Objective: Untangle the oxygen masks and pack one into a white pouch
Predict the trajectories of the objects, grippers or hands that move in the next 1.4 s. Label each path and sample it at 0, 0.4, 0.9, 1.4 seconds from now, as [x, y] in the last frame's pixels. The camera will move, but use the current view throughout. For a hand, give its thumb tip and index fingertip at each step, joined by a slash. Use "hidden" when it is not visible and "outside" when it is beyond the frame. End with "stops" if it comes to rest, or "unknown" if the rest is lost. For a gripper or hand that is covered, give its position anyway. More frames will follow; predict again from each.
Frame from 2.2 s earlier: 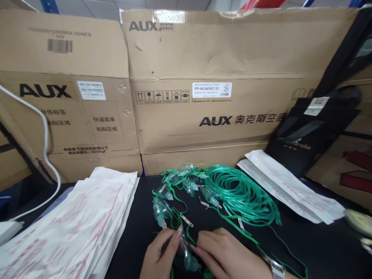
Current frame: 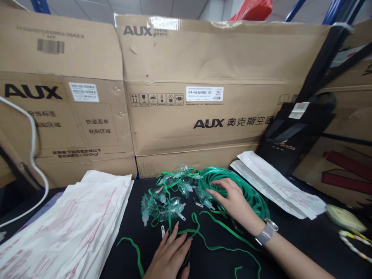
clear green oxygen mask with strap: [186, 172] [186, 172] [187, 173] [200, 164]
left hand: [178, 261]/[195, 238] [181, 260]/[196, 242] [196, 266]/[205, 256] unknown
right hand: [210, 189]/[211, 186] [207, 198]/[200, 191] [192, 177]/[191, 173] [209, 156]/[209, 161]

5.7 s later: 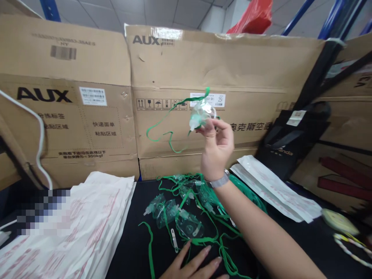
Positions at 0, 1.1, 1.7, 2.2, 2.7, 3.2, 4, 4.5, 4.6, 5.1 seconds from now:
clear green oxygen mask with strap: [201, 116] [220, 190] [179, 245] [182, 247] [181, 249] [179, 246] [181, 249] [186, 254] [186, 255] [175, 244]
right hand: [206, 124]/[207, 123] [226, 202]/[226, 194] [203, 242]/[197, 218] [196, 260]/[191, 236] [196, 258]/[200, 271] [214, 231]/[215, 242] [201, 258]/[198, 237] [205, 264]/outside [203, 254]/[213, 272] [212, 201]/[213, 212]

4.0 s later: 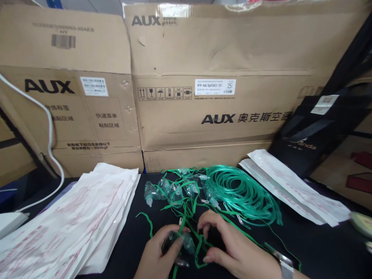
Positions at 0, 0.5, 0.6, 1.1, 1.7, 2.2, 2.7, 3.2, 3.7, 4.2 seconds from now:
clear green oxygen mask with strap: [183, 243] [187, 248] [186, 249] [176, 237] [197, 234] [206, 229] [214, 210] [221, 201] [203, 233] [203, 229]
left hand: [184, 235]/[187, 231] [187, 239]/[190, 237] [187, 236]/[189, 239] [179, 226]/[180, 218] [190, 253]/[181, 212] [185, 239]/[186, 266] [180, 232]/[176, 263] [178, 226]/[173, 258] [192, 250]/[186, 226] [187, 241]/[186, 267]
right hand: [203, 254]/[201, 233] [206, 261]/[211, 278] [205, 251]/[215, 270] [217, 196]/[218, 208] [203, 224]/[214, 240] [209, 217]/[227, 236] [222, 202]/[240, 218] [229, 193]/[249, 208] [203, 224]/[219, 239] [210, 221]/[221, 231]

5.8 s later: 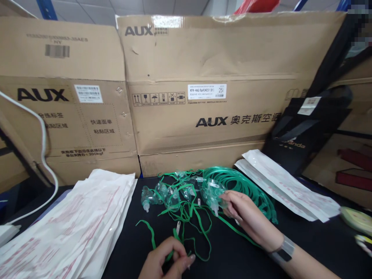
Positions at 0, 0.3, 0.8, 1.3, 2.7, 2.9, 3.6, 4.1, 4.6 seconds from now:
clear green oxygen mask with strap: [213, 195] [201, 218] [199, 250] [199, 251] [193, 252] [192, 253] [192, 254] [193, 261] [195, 261]
left hand: [189, 247]/[186, 246] [176, 233]/[179, 216] [186, 249]/[190, 228] [186, 250]/[190, 232] [184, 253]/[188, 230] [182, 255]/[188, 231] [181, 253]/[188, 230] [176, 250]/[186, 234] [180, 240]/[186, 229]
right hand: [219, 196]/[234, 211] [204, 214]/[221, 229] [201, 237]/[219, 249] [202, 241]/[220, 251] [195, 245]/[208, 260] [195, 249]/[208, 263] [194, 249]/[207, 263] [195, 244]/[207, 258] [200, 256]/[217, 266]

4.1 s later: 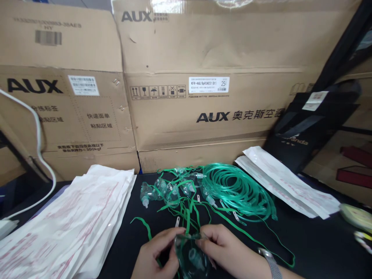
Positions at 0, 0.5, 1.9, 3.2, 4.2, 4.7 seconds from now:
clear green oxygen mask with strap: [192, 256] [194, 256] [198, 256] [201, 257] [200, 246] [197, 217]
small metal nose clip: hidden hidden hidden [183, 268] [175, 229] [193, 265]
left hand: [175, 246]/[186, 230] [179, 236]/[186, 225] [184, 241]/[185, 243] [186, 245]/[185, 256] [179, 228]/[180, 233] unknown
right hand: [194, 240]/[207, 253] [200, 251]/[216, 261] [202, 241]/[205, 237] [196, 239]/[200, 239] [199, 229]/[196, 227] [195, 263]/[197, 259]

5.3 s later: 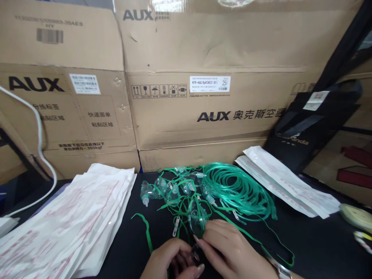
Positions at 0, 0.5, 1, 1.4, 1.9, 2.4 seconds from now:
small metal nose clip: [196, 248] [193, 252] [196, 256] [196, 259] [195, 241] [155, 208]
left hand: [199, 269]/[196, 262] [193, 259]/[190, 271] [192, 259]/[192, 276] [193, 260]/outside [193, 251]/[189, 267] [174, 233]/[176, 212]
right hand: [200, 240]/[206, 256] [197, 245]/[196, 253] [194, 240]/[204, 259] [193, 243]/[209, 261] [196, 250]/[206, 276] [213, 209]/[221, 216]

